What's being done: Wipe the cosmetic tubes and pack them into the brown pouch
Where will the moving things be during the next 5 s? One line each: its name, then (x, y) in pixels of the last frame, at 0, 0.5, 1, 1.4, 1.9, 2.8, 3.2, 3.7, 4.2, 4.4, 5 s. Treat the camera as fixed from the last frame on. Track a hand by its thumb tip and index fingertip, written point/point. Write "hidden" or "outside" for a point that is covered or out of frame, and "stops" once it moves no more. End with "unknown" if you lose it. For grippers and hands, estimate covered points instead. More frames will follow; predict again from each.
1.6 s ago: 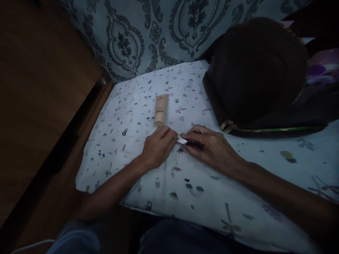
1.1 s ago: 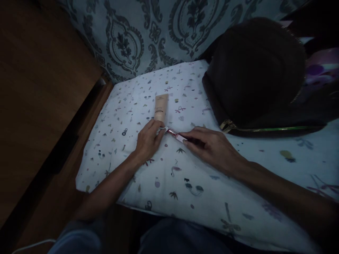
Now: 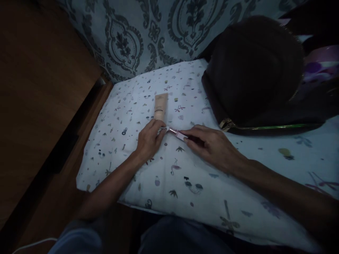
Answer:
small dark red lip gloss tube: (181, 136) (184, 138) (179, 136) (176, 136) (168, 140) (188, 128) (189, 132) (179, 133) (173, 135) (176, 133) (185, 128)
white wipe: (163, 130) (161, 129) (160, 129) (160, 128) (156, 140) (174, 138) (171, 138) (162, 131) (166, 140) (171, 139) (172, 139)
left hand: (165, 128)/(166, 129) (178, 137)/(178, 138) (164, 126)/(165, 126) (165, 121)/(164, 131) (164, 120)/(166, 128) (183, 143)/(188, 139) (181, 141)/(181, 138) (172, 132)/(172, 129) (170, 128)/(174, 124) (186, 142)/(183, 139) (185, 145)/(185, 139)
right hand: (184, 138)/(176, 134) (183, 141)/(176, 136) (179, 137)/(181, 140) (179, 138)/(178, 140) (174, 150)/(174, 147) (180, 134)/(182, 139) (182, 134)/(181, 129) (183, 134)/(182, 132) (174, 148)/(176, 141) (175, 145)/(177, 141) (182, 133)/(180, 137)

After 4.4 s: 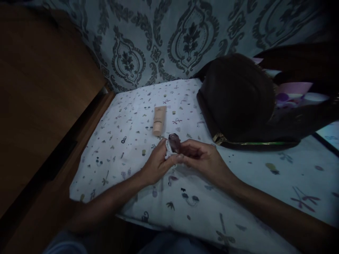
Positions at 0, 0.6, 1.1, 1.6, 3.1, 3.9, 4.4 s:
beige cosmetic tube: (159, 121) (159, 121) (159, 121) (159, 121) (159, 121) (159, 121) (160, 112)
small dark red lip gloss tube: (174, 144) (182, 140) (184, 140) (200, 138) (289, 92) (288, 95) (288, 95)
white wipe: (169, 150) (170, 150) (169, 150) (166, 150) (163, 148) (164, 142) (162, 114)
left hand: (183, 154)/(180, 150) (182, 156)/(182, 151) (181, 154)/(176, 155) (179, 152)/(171, 157) (175, 148)/(168, 152) (174, 140)/(167, 149) (166, 120)/(160, 112)
right hand: (173, 156)/(175, 152) (180, 146)/(177, 148) (188, 140)/(188, 134) (209, 136)/(212, 130) (308, 79)/(288, 73) outside/(335, 54) (193, 151)/(184, 141)

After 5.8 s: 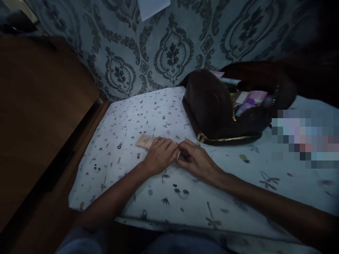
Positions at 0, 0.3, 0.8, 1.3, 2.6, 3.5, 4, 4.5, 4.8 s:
beige cosmetic tube: (151, 144) (165, 150) (159, 150) (158, 152) (162, 154) (161, 155) (150, 154) (167, 152) (162, 152)
white wipe: hidden hidden (141, 132) hidden (158, 154) (147, 142) (179, 164) (163, 152) (152, 148)
left hand: (177, 149)/(174, 151) (158, 141)/(158, 146) (144, 132)/(140, 138) (141, 131)/(138, 139) (168, 168)/(166, 149) (151, 141)/(147, 140) (183, 168)/(185, 149) (164, 155)/(162, 146) (160, 156)/(150, 145)
right hand: (177, 157)/(179, 155) (176, 157)/(176, 154) (175, 157)/(174, 153) (174, 157)/(170, 150) (174, 160)/(171, 153) (178, 158)/(173, 150) (178, 157)/(178, 157) (176, 150)/(176, 154) (177, 153)/(176, 153)

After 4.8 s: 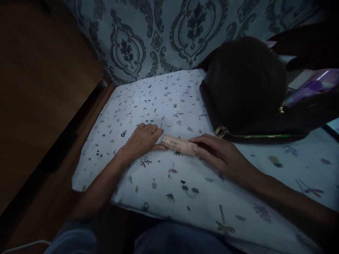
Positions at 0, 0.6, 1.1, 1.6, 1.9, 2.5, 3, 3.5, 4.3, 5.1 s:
beige cosmetic tube: (172, 144) (171, 143) (155, 136) (183, 145) (174, 143) (171, 142) (159, 135) (179, 138) (175, 131) (186, 128)
white wipe: (159, 139) (146, 127) (180, 141) (175, 145) (156, 133) (140, 122) (190, 150) (153, 130) hidden (176, 124)
left hand: (168, 149)/(158, 136) (154, 125)/(148, 130) (185, 146)/(182, 127) (180, 153)/(177, 138) (159, 135)/(158, 130) (145, 120)/(141, 117) (188, 152)/(195, 140) (159, 135)/(154, 129) unknown
right hand: (191, 147)/(189, 147) (190, 152)/(185, 145) (190, 151)/(185, 147) (189, 152)/(185, 146) (191, 150)/(186, 146) (190, 152)/(185, 139) (190, 151)/(194, 149) (191, 145)/(196, 146) (201, 136)/(200, 132) (198, 143)/(199, 134)

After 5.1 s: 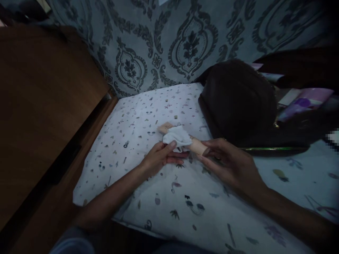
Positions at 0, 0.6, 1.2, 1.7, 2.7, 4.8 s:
beige cosmetic tube: (186, 140) (175, 144) (183, 133) (193, 164) (189, 156) (198, 174)
white wipe: (177, 137) (167, 141) (166, 148) (181, 165) (162, 152) hidden
left hand: (178, 140)/(183, 143) (161, 127)/(175, 132) (177, 155)/(173, 142) (180, 165)/(182, 154) (164, 138)/(160, 148) unknown
right hand: (199, 156)/(200, 147) (190, 167)/(193, 157) (200, 161)/(198, 155) (198, 164)/(192, 156) (203, 157)/(199, 151) (202, 163)/(192, 156)

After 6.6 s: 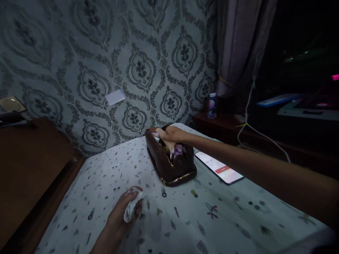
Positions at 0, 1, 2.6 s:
left hand: (140, 191)/(140, 190) (142, 193)/(142, 193) (116, 181)/(111, 176)

